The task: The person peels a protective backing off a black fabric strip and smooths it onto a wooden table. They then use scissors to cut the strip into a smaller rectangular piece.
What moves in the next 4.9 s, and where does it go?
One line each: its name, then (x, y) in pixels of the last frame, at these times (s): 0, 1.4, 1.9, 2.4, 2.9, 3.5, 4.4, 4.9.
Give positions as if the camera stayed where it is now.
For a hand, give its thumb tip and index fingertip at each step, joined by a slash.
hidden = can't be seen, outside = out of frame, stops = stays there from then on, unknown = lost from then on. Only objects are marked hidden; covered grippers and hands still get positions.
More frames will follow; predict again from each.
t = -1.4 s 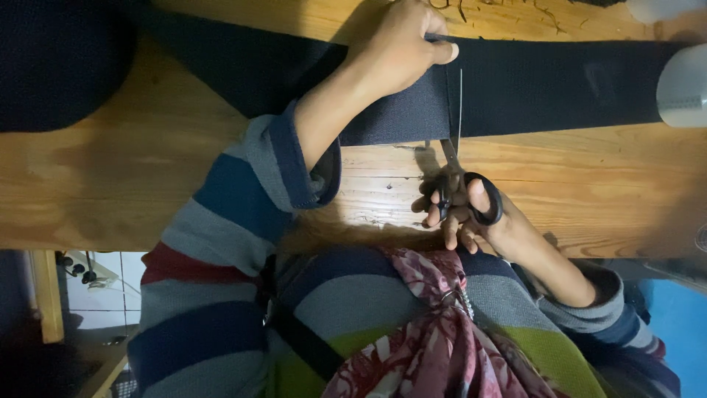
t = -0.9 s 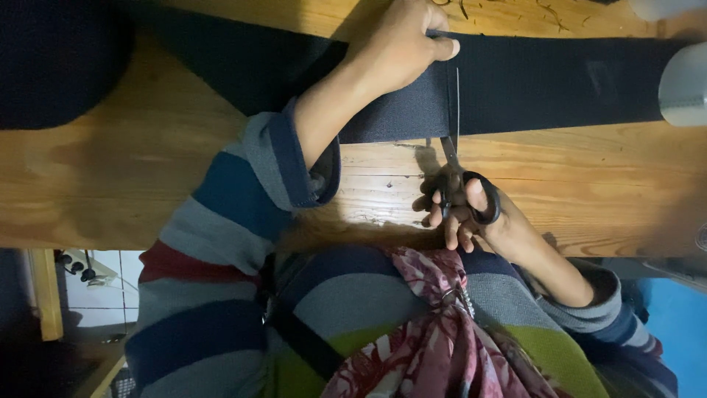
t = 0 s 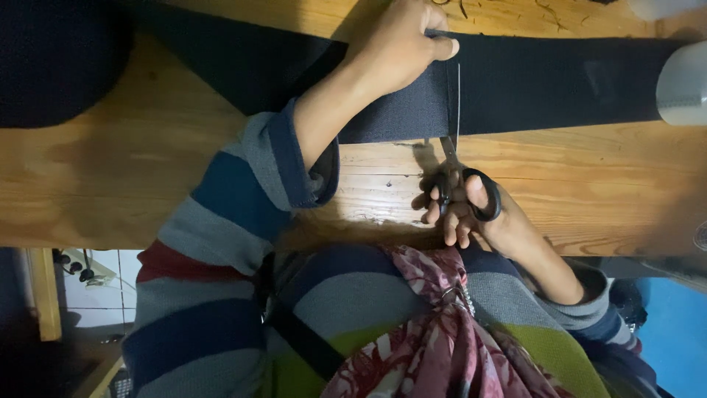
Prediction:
left hand: (459, 46)/(426, 51) (458, 47)/(423, 50) (459, 46)/(424, 51) (460, 44)/(443, 46) (461, 43)/(437, 51) (463, 41)/(437, 49) (461, 39)/(437, 47) (464, 37)/(443, 48)

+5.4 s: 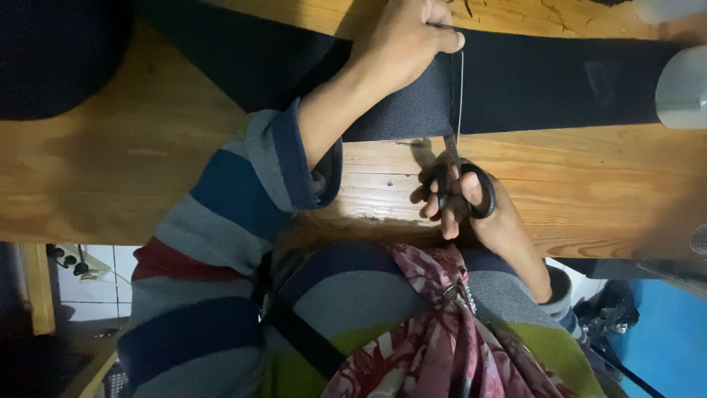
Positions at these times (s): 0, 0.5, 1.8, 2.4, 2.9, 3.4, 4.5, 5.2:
right hand: (474, 176)/(431, 190) (480, 175)/(426, 187) (465, 171)/(425, 187) (454, 175)/(433, 195) (451, 174)/(434, 190) (459, 175)/(433, 189) (456, 175)/(432, 190) (453, 175)/(431, 189)

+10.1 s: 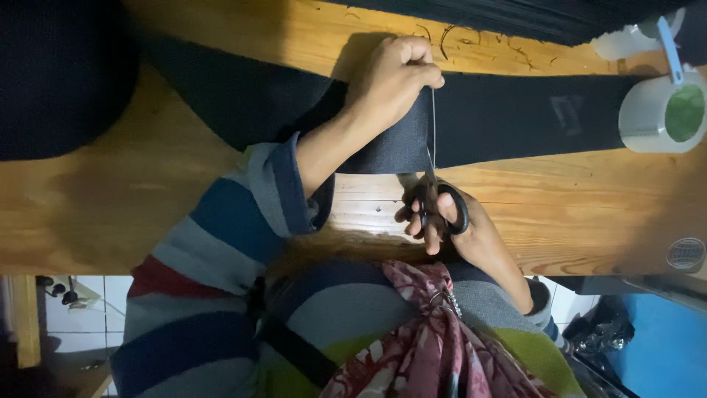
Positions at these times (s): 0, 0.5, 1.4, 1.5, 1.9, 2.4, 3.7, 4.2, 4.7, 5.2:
left hand: (441, 80)/(419, 84) (444, 78)/(422, 83) (443, 76)/(432, 83) (443, 76)/(429, 83) (445, 79)/(425, 82) (445, 76)/(427, 81) stops
right hand: (446, 195)/(414, 210) (445, 194)/(414, 216) (447, 195)/(424, 241) (446, 195)/(423, 235) (443, 196)/(413, 209) (447, 193)/(418, 211) (443, 190)/(420, 206) stops

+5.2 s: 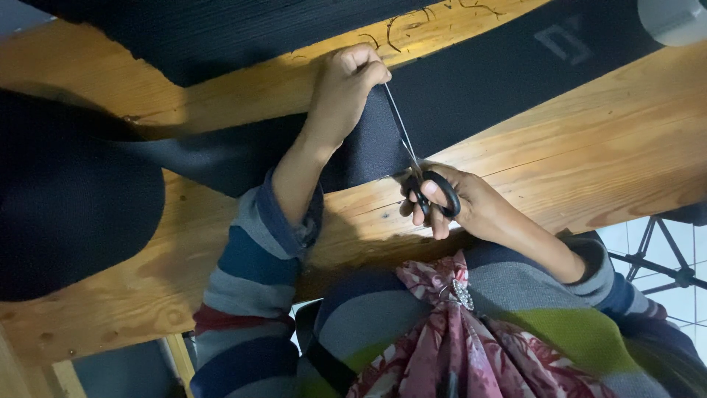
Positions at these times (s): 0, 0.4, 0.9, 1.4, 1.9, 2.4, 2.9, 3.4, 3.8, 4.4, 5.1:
left hand: (387, 72)/(380, 86) (387, 71)/(375, 85) (387, 71)/(371, 85) (388, 71)/(370, 86) (388, 71)/(373, 86) (388, 69)/(370, 83) (390, 70)/(369, 84) (390, 69)/(370, 82) (389, 68)/(368, 79) (389, 68)/(369, 81) (391, 66)/(375, 77)

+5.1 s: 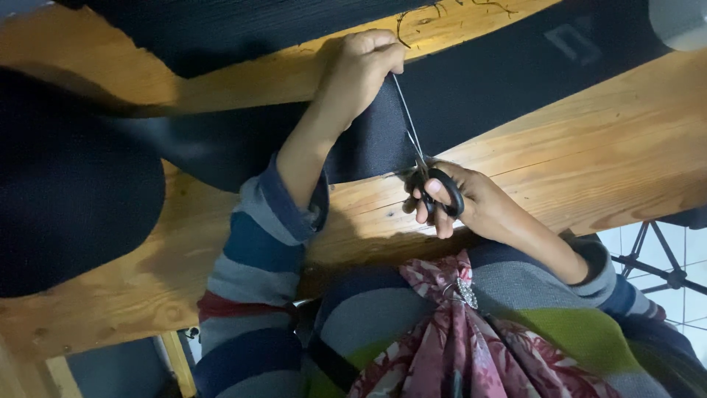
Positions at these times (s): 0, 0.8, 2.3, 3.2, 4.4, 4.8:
left hand: (400, 60)/(385, 71) (399, 61)/(386, 72) (385, 78)/(374, 98) stops

